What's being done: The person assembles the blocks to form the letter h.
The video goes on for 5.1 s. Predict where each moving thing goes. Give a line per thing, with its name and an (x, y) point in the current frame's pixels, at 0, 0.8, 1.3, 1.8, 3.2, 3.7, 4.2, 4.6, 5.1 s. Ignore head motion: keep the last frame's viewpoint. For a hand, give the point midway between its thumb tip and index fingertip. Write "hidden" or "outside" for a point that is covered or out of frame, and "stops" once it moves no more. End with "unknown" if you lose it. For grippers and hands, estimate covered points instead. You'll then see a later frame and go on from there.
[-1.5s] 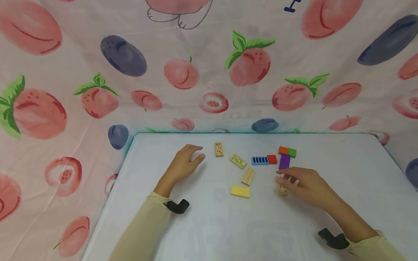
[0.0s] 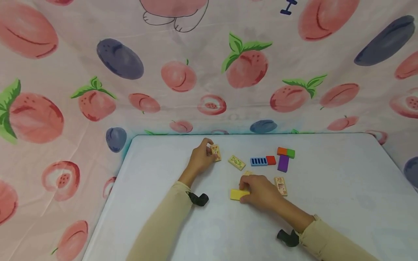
wooden tile with red picture: (216, 152) (208, 182) (214, 196) stops
yellow block: (238, 194) (232, 177) (218, 171) (216, 175) stops
left hand: (216, 149) (209, 178) (214, 191) (213, 191) (211, 196) stops
right hand: (240, 196) (234, 178) (219, 172) (217, 172) (218, 175) stops

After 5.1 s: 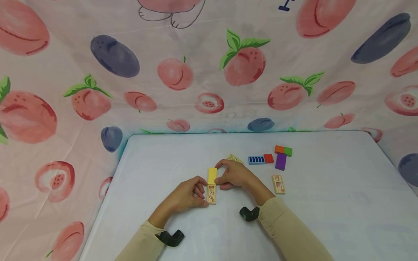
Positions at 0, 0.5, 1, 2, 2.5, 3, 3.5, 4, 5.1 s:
left hand: (209, 195) (209, 195) (209, 195) (209, 195) (210, 194) (213, 183) (213, 184) unknown
right hand: (216, 175) (216, 175) (216, 175) (216, 175) (216, 174) (230, 167) (245, 169) (247, 171) (250, 170)

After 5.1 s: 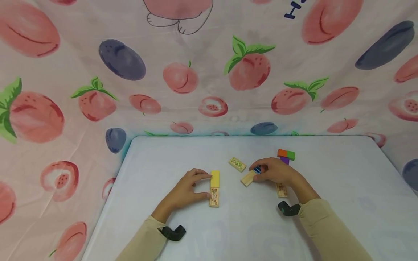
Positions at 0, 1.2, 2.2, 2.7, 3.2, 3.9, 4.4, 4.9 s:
plain wooden block: (249, 178) (248, 178) (246, 181) (234, 173) (225, 165) (226, 159) (222, 159) (219, 159)
right hand: (252, 174) (251, 175) (250, 181) (238, 175) (227, 169) (226, 162) (224, 155) (219, 155)

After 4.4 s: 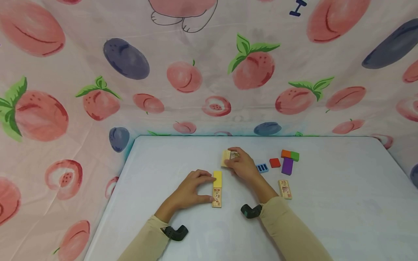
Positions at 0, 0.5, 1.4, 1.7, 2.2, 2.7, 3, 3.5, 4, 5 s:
plain wooden block: (225, 159) (222, 159) (220, 161) stops
right hand: (227, 155) (222, 155) (221, 158) stops

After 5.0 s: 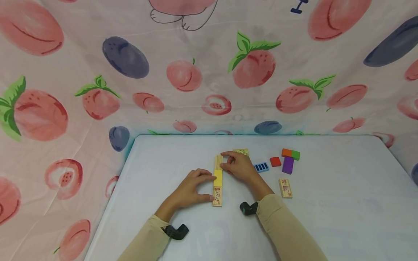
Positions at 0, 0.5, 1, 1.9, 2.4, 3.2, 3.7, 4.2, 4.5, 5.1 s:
wooden tile with green picture: (241, 152) (241, 152) (241, 152) (238, 153) (239, 153) (240, 156) (233, 159) (227, 153) (226, 150) (225, 148)
right hand: (221, 160) (221, 160) (221, 160) (240, 146) (245, 149) (246, 154) (242, 157) (232, 150) (229, 152) (226, 144)

